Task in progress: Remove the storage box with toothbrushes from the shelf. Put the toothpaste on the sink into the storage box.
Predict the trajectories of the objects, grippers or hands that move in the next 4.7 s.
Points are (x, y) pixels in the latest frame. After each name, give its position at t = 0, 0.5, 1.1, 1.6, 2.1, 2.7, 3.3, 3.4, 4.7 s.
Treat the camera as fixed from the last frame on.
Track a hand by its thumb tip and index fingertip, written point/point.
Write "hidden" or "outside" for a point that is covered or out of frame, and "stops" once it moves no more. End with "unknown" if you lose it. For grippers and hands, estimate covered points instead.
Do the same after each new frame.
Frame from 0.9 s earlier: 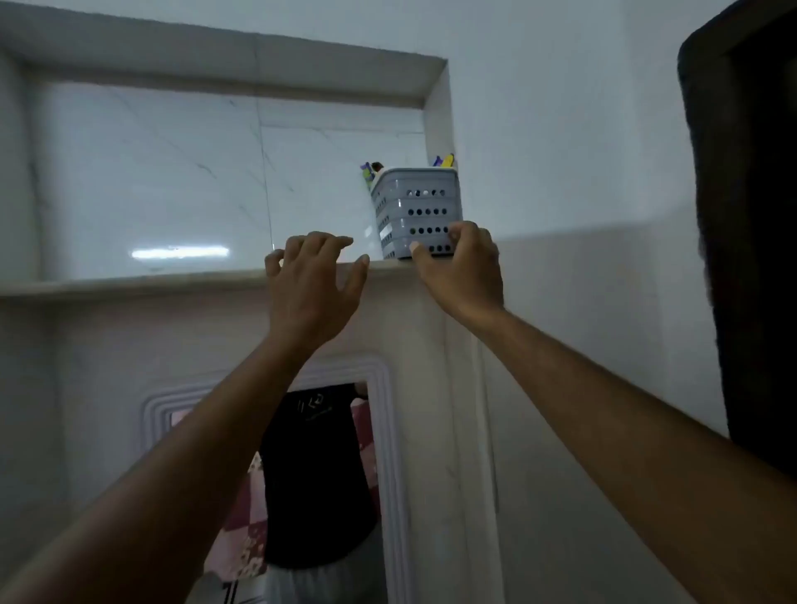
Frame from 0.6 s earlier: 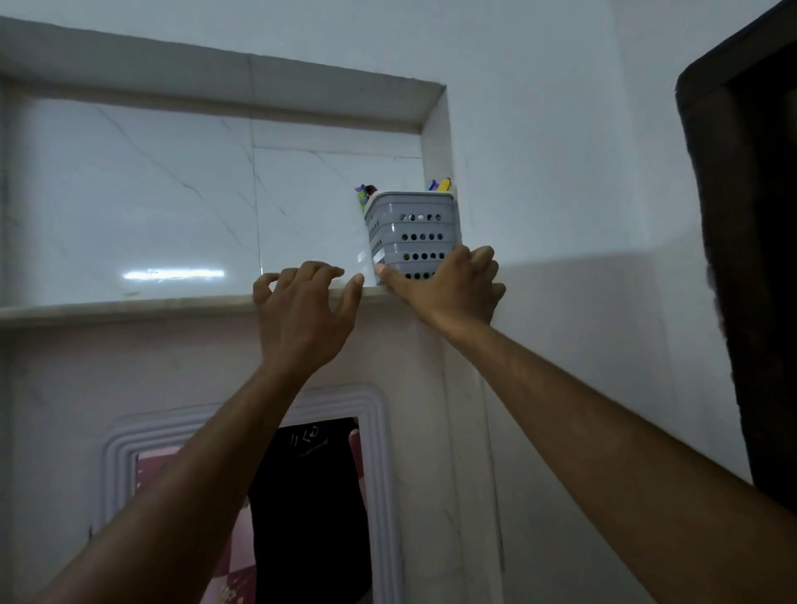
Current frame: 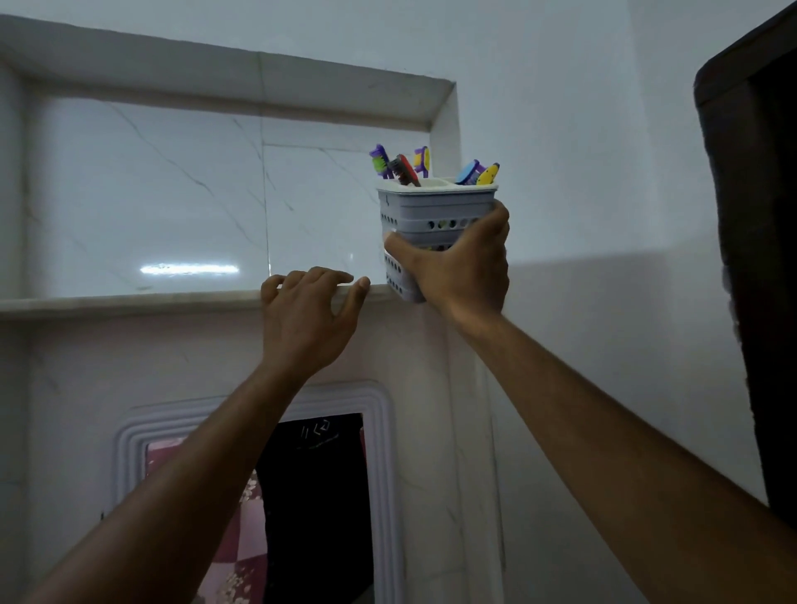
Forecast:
gray perforated toothbrush box: (438, 237) (465, 378) outside outside outside outside outside outside outside
left hand: (362, 280)/(348, 283) (387, 366)/(376, 345) outside outside outside outside outside outside outside
right hand: (389, 234)/(483, 199) (431, 364)/(512, 313) outside outside outside outside outside outside outside

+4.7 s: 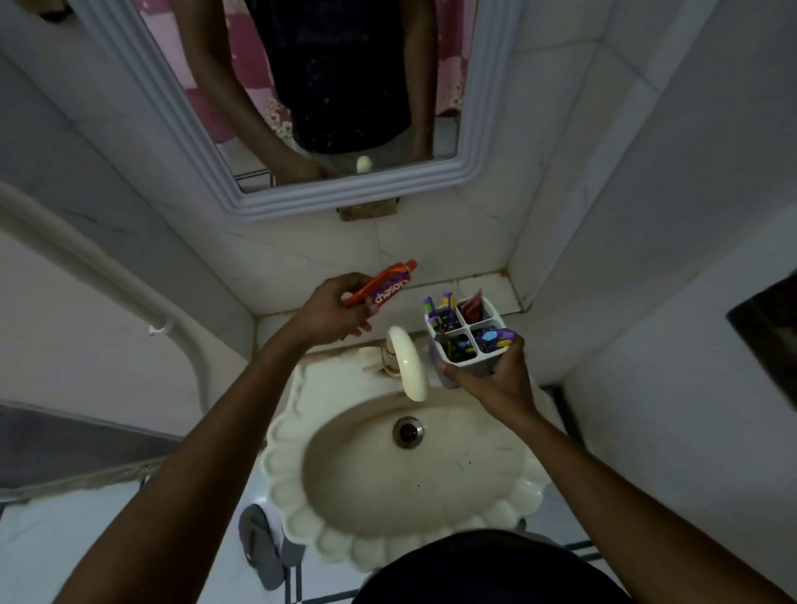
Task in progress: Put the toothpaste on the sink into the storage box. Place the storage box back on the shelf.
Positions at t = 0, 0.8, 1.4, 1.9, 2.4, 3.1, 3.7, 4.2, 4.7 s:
gray perforated toothbrush box: (468, 339) (480, 341) (476, 335) (498, 330) (578, 330) outside hidden hidden hidden
purple and red toothpaste tube with white cap: (472, 309) (556, 330) (541, 323) (563, 301) hidden hidden hidden hidden hidden
orange-red toothpaste tube: (381, 288) (465, 339) (463, 344) (494, 302) (569, 284) hidden hidden hidden hidden
left hand: (375, 305)/(376, 287) (454, 329)/(455, 316) (451, 326)/(450, 323) (445, 318)/(432, 296) (504, 329)/(471, 299) outside unknown
right hand: (440, 369)/(489, 331) (451, 377)/(497, 334) (446, 373)/(494, 327) (467, 333)/(522, 294) (552, 328)/(594, 277) unknown

